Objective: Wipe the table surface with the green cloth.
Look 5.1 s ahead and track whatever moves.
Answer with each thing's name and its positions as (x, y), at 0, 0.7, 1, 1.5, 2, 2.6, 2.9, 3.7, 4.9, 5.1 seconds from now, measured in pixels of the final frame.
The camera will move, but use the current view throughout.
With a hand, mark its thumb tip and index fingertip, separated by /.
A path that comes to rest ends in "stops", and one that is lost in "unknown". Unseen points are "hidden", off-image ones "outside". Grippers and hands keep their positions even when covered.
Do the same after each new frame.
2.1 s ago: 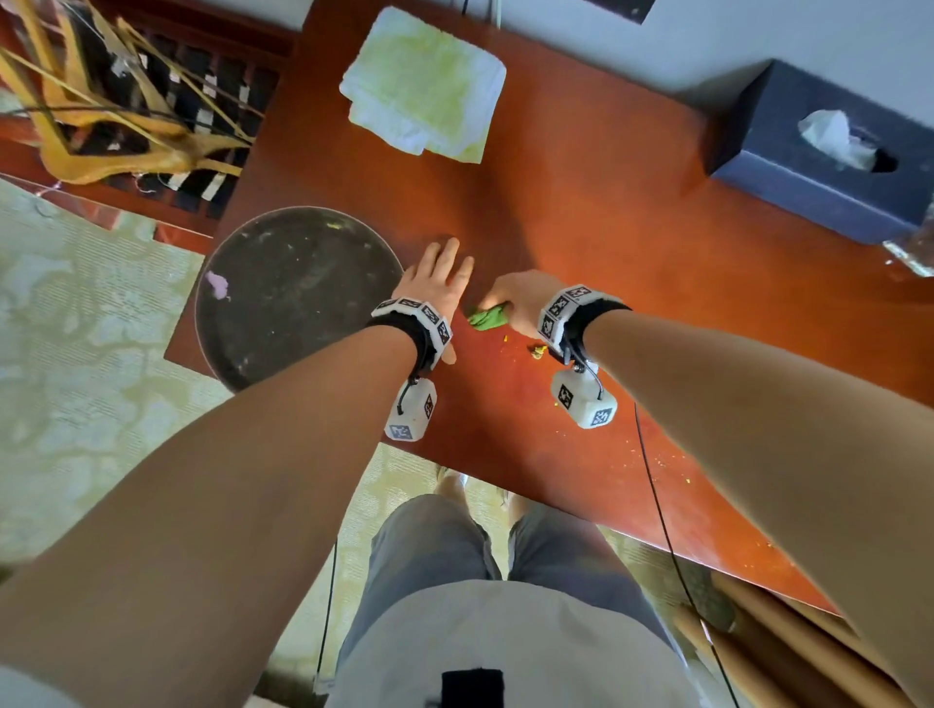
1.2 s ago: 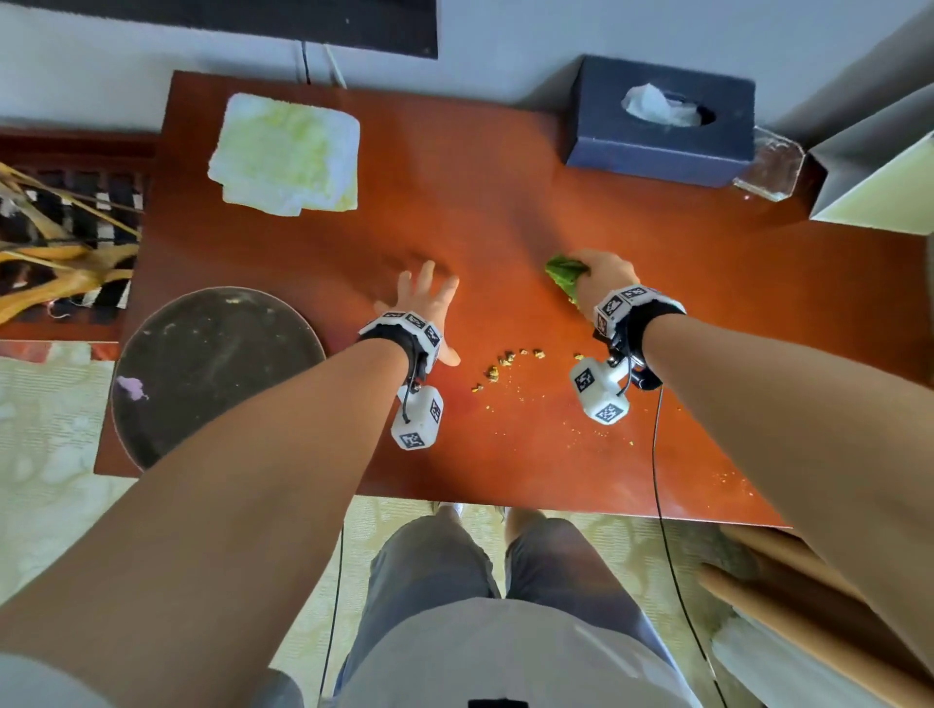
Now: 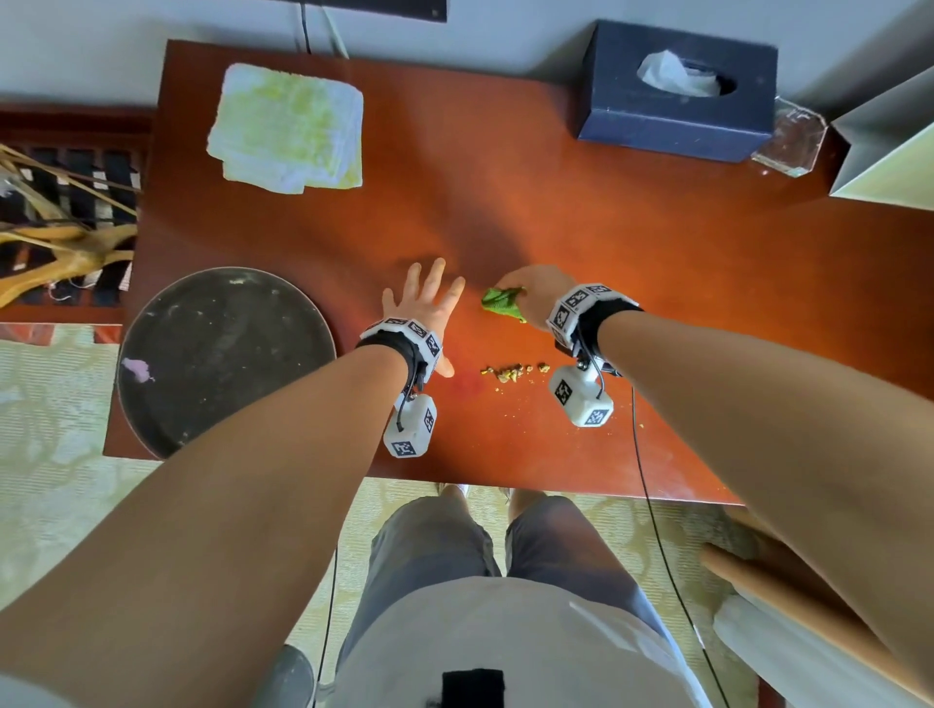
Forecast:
green cloth: (504, 302) (523, 386) (593, 351) (668, 302) (582, 341) (697, 308) (675, 313) (776, 331) (657, 338) (644, 399)
left hand: (444, 376)/(455, 282) (456, 370)/(454, 294) (504, 351)/(504, 285) (543, 362)/(557, 280) (538, 367)/(558, 278) (589, 354)/(607, 279) (592, 361)/(613, 277) (630, 367)/(641, 285) (616, 362)/(639, 282) (609, 352)/(633, 286)
right hand: (531, 293)/(495, 290) (543, 368)/(512, 371) (592, 341)/(573, 317) (688, 289)/(661, 278) (606, 337)/(568, 334) (730, 316)/(697, 289) (701, 318)/(665, 302) (796, 344)/(774, 317) (668, 337)/(642, 325) (672, 388)/(633, 380)

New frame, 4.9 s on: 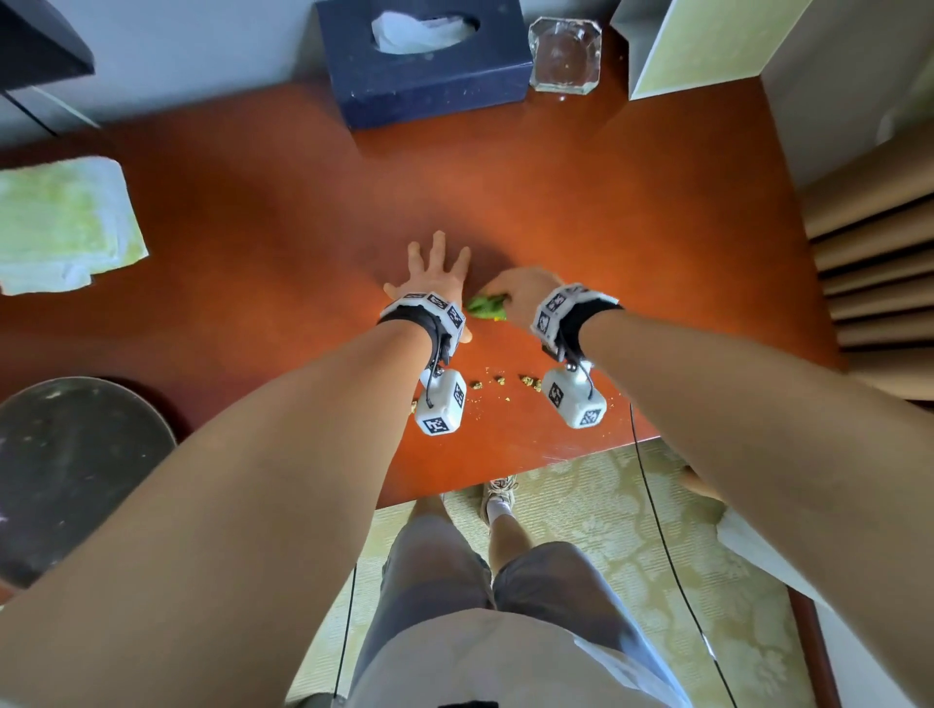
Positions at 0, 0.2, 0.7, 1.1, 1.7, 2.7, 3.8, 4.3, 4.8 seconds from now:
green cloth: (489, 308) (498, 372) (631, 321) (703, 321) (621, 382) (827, 350) (701, 336) (614, 397) (603, 412)
left hand: (463, 344)/(463, 255) (451, 337)/(458, 261) (537, 331)/(539, 268) (556, 356)/(575, 269) (573, 329)/(581, 279) (645, 363)/(698, 290) (639, 356)/(688, 287) (587, 342)/(618, 303) (536, 339)/(577, 283)
right hand: (497, 304)/(472, 299) (518, 353)/(485, 355) (629, 309)/(616, 291) (718, 327)/(701, 292) (637, 366)/(612, 344) (827, 355)/(819, 334) (724, 342)/(695, 316) (639, 400)/(611, 375) (619, 392)/(608, 378)

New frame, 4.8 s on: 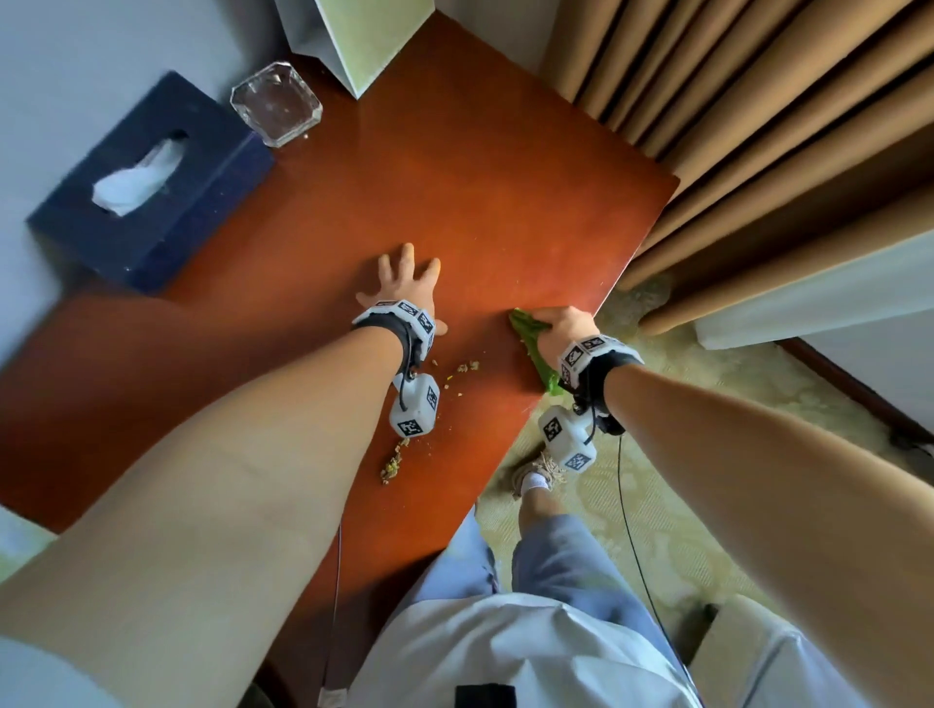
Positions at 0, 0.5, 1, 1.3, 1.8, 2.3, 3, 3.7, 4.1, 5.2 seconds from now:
green cloth: (533, 345) (496, 347) (432, 348) (433, 414) (398, 387) (378, 370) (323, 535) (412, 466) (479, 370) (359, 514)
left hand: (441, 333)/(435, 266) (403, 344)/(399, 293) (386, 395)/(362, 317) (366, 401)/(343, 347) (355, 494)/(301, 459) (389, 552)/(297, 513) (398, 581)/(298, 544) (395, 551)/(311, 510) (431, 517)/(358, 452) (297, 624)/(288, 622)
right hand: (530, 320)/(516, 317) (505, 323)/(476, 315) (448, 334)/(413, 334) (443, 385)/(408, 403) (385, 364)/(357, 382) (395, 357)/(361, 366) (326, 506)/(317, 536) (413, 441)/(403, 462) (492, 355)/(455, 343) (335, 508)/(307, 511)

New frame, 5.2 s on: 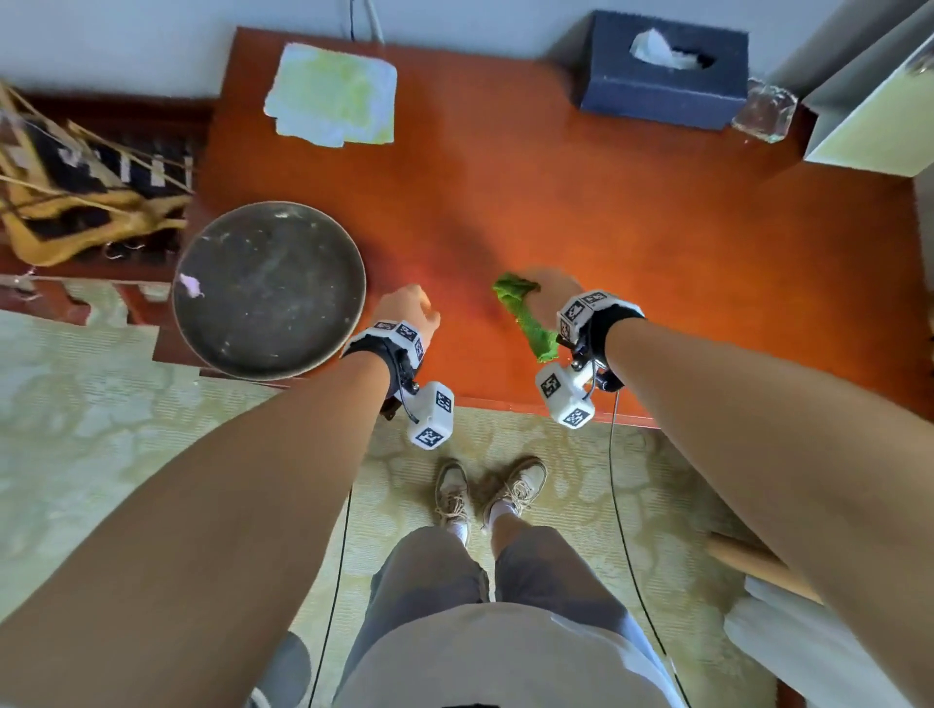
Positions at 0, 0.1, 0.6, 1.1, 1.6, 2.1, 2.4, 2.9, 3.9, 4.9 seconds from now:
green cloth: (525, 314) (500, 307) (366, 291) (360, 297) (491, 308) (679, 405) (677, 410) (647, 395) (604, 460) (428, 331)
round dark metal plate: (269, 290) (269, 290) (269, 290) (272, 291) (339, 298) (494, 421) (518, 479) (532, 493) (526, 493) (364, 357)
left hand: (428, 311)/(419, 307) (407, 309)/(398, 305) (246, 372)/(240, 364) (277, 370)/(261, 374) (255, 357)/(248, 359) (425, 439)/(410, 441) (457, 466)/(450, 478) (482, 451)/(473, 460) (473, 445)/(467, 455) (243, 346)/(251, 355)
right hand: (530, 290)/(507, 276) (512, 288)/(491, 278) (381, 279)/(382, 278) (370, 287)/(373, 287) (496, 273)/(496, 265) (656, 364)/(655, 347) (659, 384)/(653, 369) (648, 380)/(639, 353) (592, 420)/(570, 401) (425, 281)/(419, 279)

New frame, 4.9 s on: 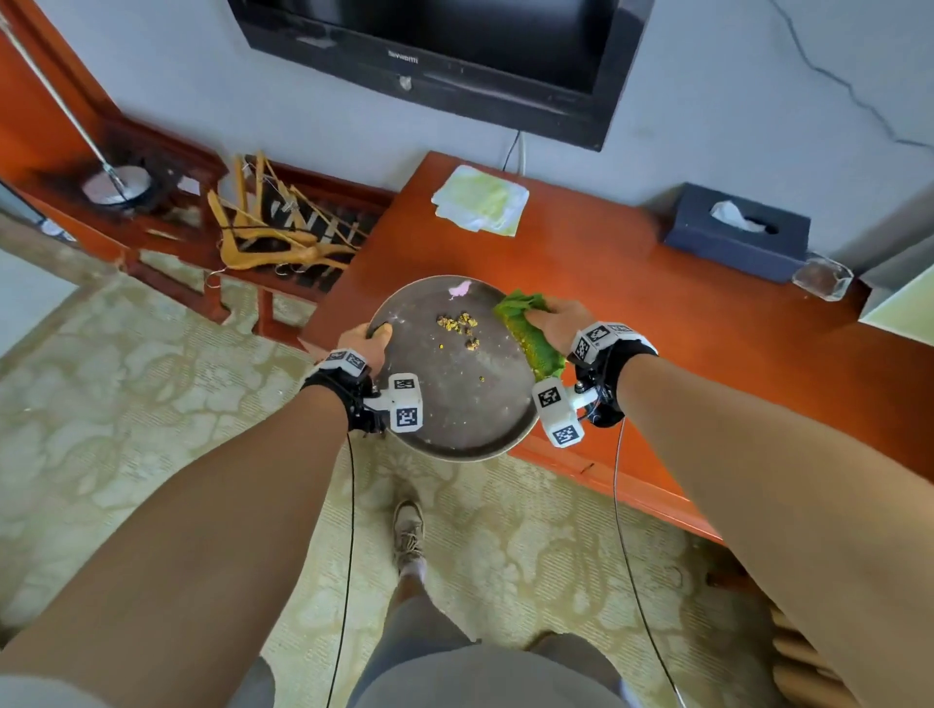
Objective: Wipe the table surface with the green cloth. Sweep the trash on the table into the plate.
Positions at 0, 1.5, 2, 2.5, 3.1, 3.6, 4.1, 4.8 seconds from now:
green cloth: (528, 330) (423, 231) (428, 214) (427, 228) stops
round dark metal plate: (457, 368) (403, 342) stops
white cloth with yellow-green stain: (480, 200) (480, 200) (480, 200) (480, 200) (480, 200) (482, 201) (478, 197) (550, 202)
left hand: (388, 325)/(385, 337) (392, 181)/(402, 214) (404, 186)/(402, 192) (404, 206)/(405, 212) (407, 202)/(403, 208) (462, 191)/(448, 200) (452, 189)/(454, 191) (515, 196)/(517, 195)
right hand: (529, 309)/(523, 311) (407, 203)/(411, 216) (440, 190)/(449, 207) (452, 223)/(444, 216) (471, 208)/(475, 210) (500, 203)/(513, 213) (496, 201)/(496, 210) (581, 209)/(582, 199)

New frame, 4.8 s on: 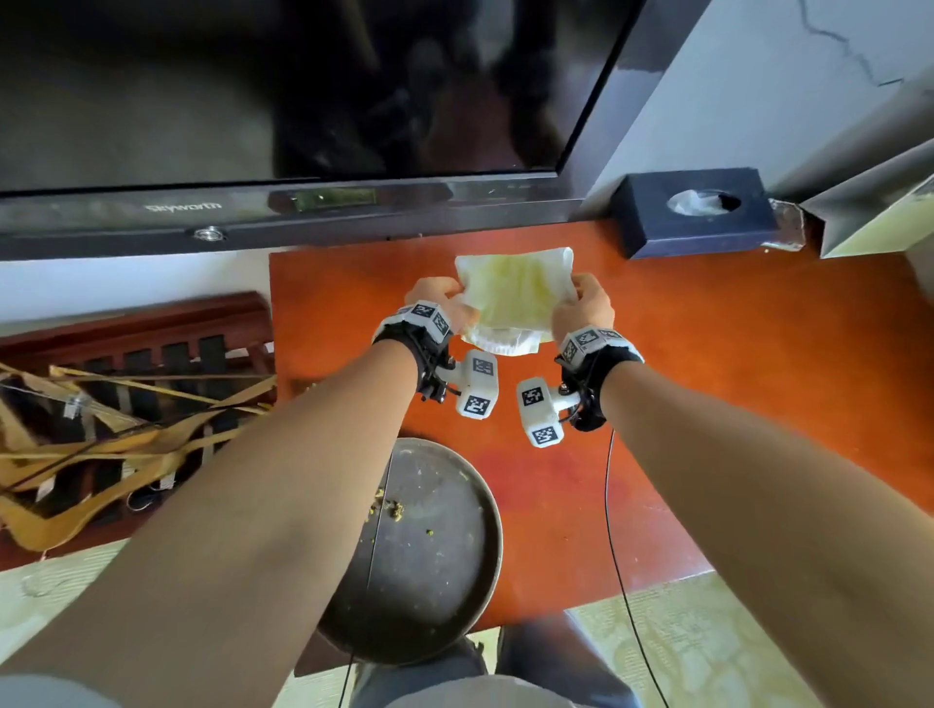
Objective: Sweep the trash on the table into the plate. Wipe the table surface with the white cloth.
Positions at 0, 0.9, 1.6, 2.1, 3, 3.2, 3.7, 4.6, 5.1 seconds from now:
white cloth with yellow-green stain: (514, 296) (565, 325) (554, 312) (665, 324) (630, 382) (647, 361) (601, 367) (560, 405) (587, 494)
left hand: (472, 315)/(467, 306) (495, 365)/(459, 309) (495, 382)/(452, 313) (547, 371)/(513, 300) (538, 387)/(513, 318) (542, 389)/(515, 319) (526, 401)/(509, 334) (496, 465)/(492, 389) (503, 545)/(492, 441)
right hand: (575, 307)/(562, 285) (527, 346)/(524, 303) (515, 334)/(513, 297) (620, 328)/(637, 299) (594, 403)/(592, 364) (602, 370)/(615, 335) (562, 377)/(566, 342) (556, 418)/(531, 395) (589, 504)/(559, 491)

